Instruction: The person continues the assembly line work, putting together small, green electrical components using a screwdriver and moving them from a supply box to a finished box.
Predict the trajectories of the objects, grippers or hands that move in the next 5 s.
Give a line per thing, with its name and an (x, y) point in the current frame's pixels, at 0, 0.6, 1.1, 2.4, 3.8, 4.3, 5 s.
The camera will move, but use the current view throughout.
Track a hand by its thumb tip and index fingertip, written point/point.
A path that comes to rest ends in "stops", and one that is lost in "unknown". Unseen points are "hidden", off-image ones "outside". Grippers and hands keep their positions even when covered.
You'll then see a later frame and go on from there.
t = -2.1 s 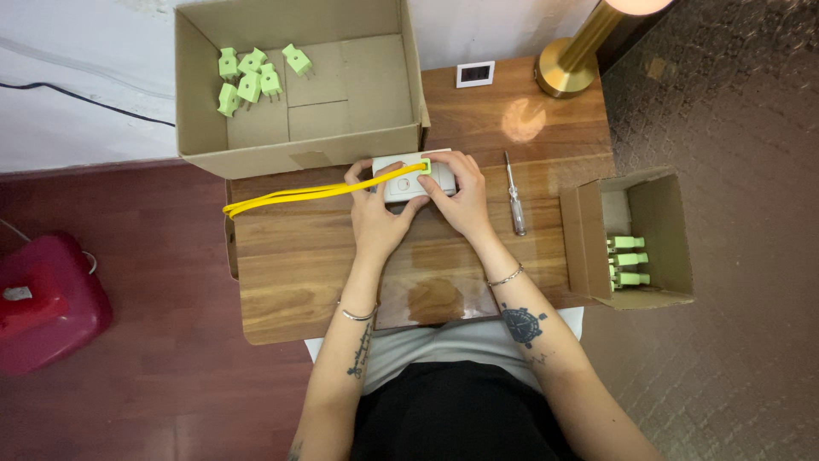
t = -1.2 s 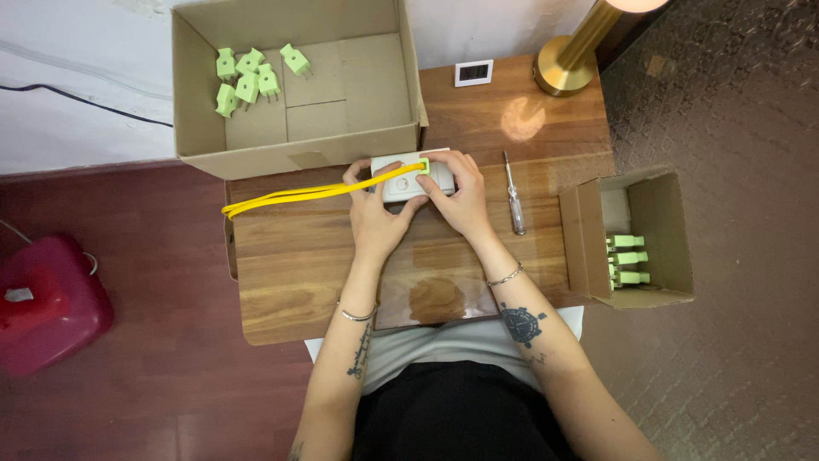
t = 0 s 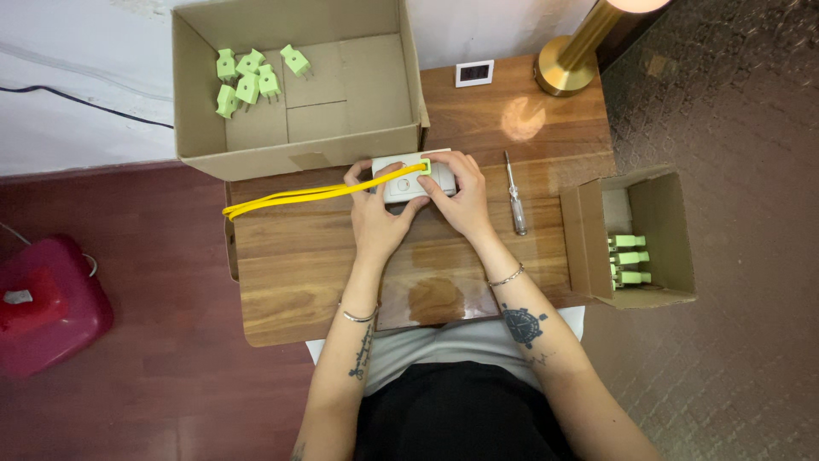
left hand: (430, 199)/(400, 166) (429, 197)/(403, 167) (430, 198)/(404, 168) (403, 179)/(380, 177) stops

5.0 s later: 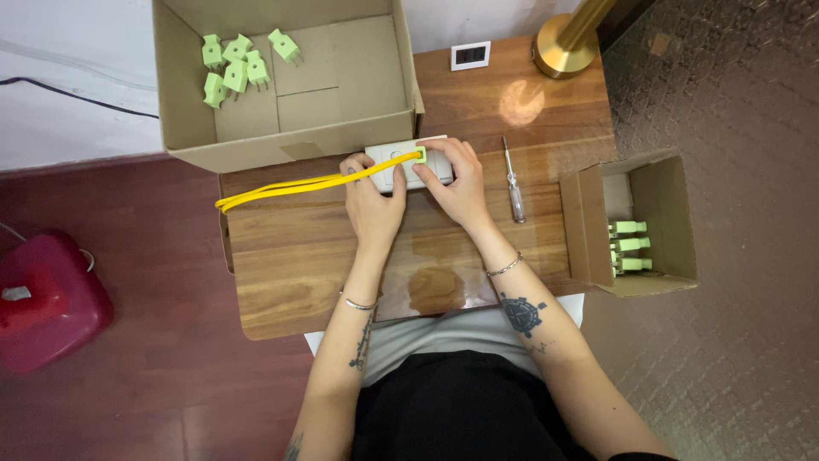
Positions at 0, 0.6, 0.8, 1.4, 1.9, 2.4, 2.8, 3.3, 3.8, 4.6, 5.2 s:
green plug with yellow cable: (420, 155) (420, 156) (420, 154) (420, 157) (421, 156) (422, 157) (421, 156) (423, 157) (423, 162) (453, 208) (450, 230)
left hand: (399, 169)/(373, 168) (402, 168)/(378, 166) (411, 172)/(381, 159) (423, 185)/(388, 147) (425, 187)/(388, 147) (425, 188)/(388, 148) (426, 188)/(389, 148) (426, 188)/(389, 148) (426, 188)/(389, 147) (419, 259)/(399, 225) (455, 241)/(449, 223)
right hand: (412, 164)/(418, 145) (412, 164)/(417, 146) (412, 164)/(418, 145) (410, 170)/(416, 143) (411, 169)/(418, 148) (412, 170)/(420, 149) (412, 169)/(419, 148) (413, 169)/(420, 148) (414, 174)/(422, 149) (448, 217)/(453, 198) (458, 237)/(450, 219)

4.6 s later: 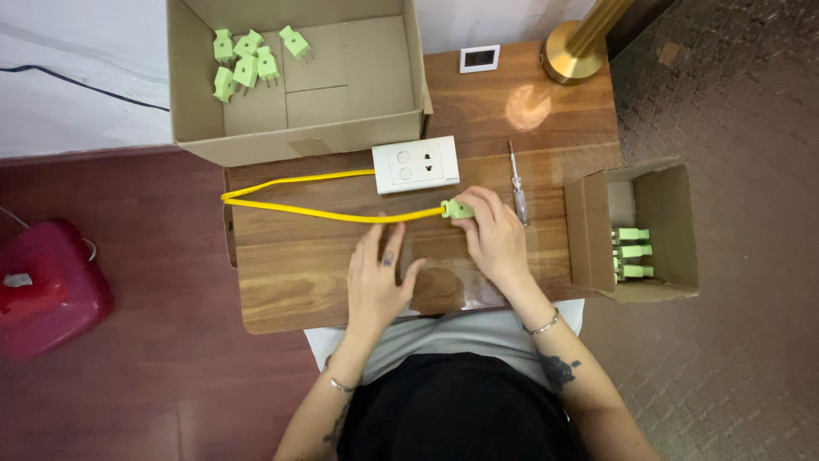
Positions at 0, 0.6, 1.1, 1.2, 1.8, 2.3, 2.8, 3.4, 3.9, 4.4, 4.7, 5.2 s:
green plug with yellow cable: (457, 209) (454, 231) (456, 222) stops
clear-handled screwdriver: (517, 186) (517, 186) (517, 186) (517, 180) (511, 187) (504, 201) (482, 202) (477, 202) (470, 206) stops
left hand: (421, 259)/(403, 224) (458, 242)/(453, 223) (460, 234)/(451, 218) stops
right hand: (452, 218)/(458, 199) (461, 238)/(454, 220) (508, 212)/(505, 207) (512, 208)/(514, 205) (509, 201)/(528, 207) (499, 202)/(513, 195) (475, 200)/(485, 189) (468, 201)/(480, 190) (455, 205)/(463, 197) (462, 210)/(441, 203) (463, 222)/(455, 193) (469, 207)/(451, 197)

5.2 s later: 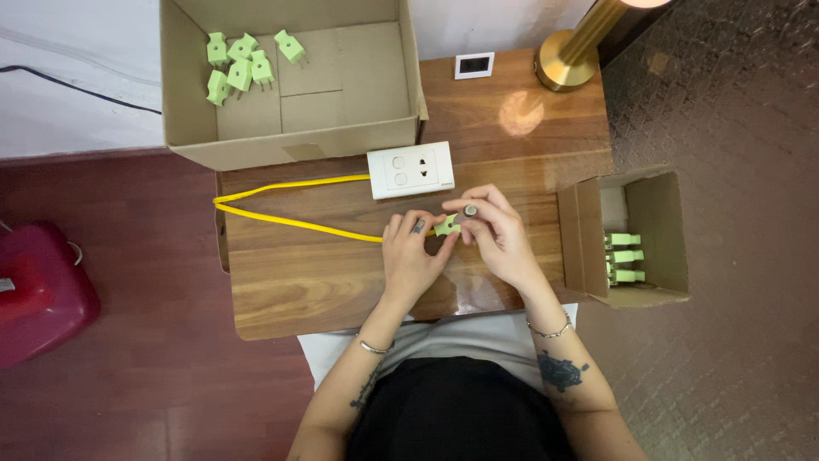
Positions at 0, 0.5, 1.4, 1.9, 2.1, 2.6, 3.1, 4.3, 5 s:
right hand: (466, 213)/(447, 203) (444, 236)/(459, 220) (447, 235)/(459, 219) (452, 233)/(445, 202) (448, 233)/(461, 217) (458, 226)/(441, 213) (446, 235)/(458, 217) (464, 218)/(448, 201) (464, 218)/(448, 207)

